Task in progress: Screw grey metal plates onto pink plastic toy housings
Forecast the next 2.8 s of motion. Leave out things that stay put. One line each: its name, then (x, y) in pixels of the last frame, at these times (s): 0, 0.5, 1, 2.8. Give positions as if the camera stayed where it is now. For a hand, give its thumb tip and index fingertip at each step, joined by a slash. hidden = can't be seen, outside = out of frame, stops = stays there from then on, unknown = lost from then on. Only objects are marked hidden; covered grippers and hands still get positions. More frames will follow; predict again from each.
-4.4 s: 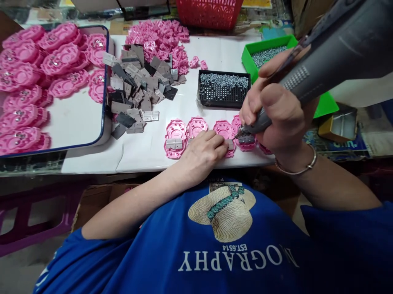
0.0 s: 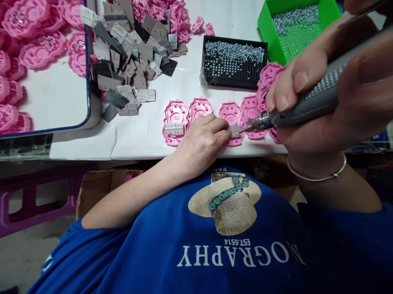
left hand: (231, 137)/(226, 139) (231, 137)/(227, 139) (228, 137)/(228, 138) (233, 162)/(237, 152)

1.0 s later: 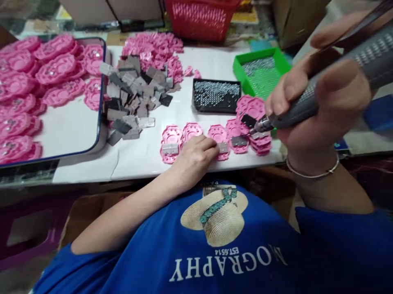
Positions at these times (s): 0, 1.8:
left hand: (217, 152)/(218, 153) (222, 174)/(225, 165)

